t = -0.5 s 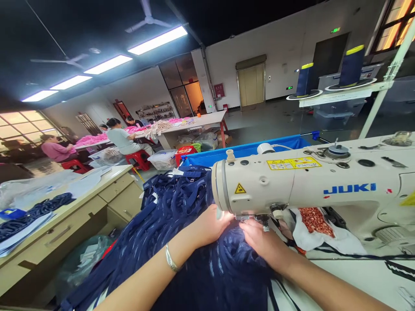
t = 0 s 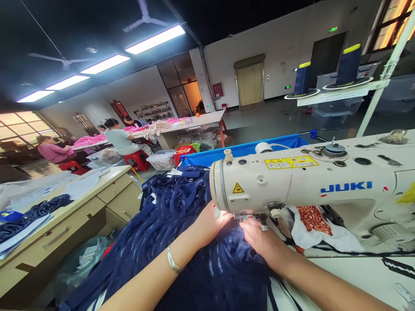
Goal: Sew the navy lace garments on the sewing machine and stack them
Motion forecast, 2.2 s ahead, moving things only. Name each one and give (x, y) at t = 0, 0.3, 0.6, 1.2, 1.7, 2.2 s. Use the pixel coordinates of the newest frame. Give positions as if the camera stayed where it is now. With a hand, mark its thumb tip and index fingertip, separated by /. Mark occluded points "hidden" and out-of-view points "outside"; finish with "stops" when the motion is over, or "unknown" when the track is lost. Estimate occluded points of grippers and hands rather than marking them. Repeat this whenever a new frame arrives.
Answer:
left hand: (235, 214)/(240, 211) (216, 234)/(222, 230) (206, 233)/(214, 226) (204, 231)/(212, 223) (224, 230)/(233, 219) (232, 207)/(237, 198)

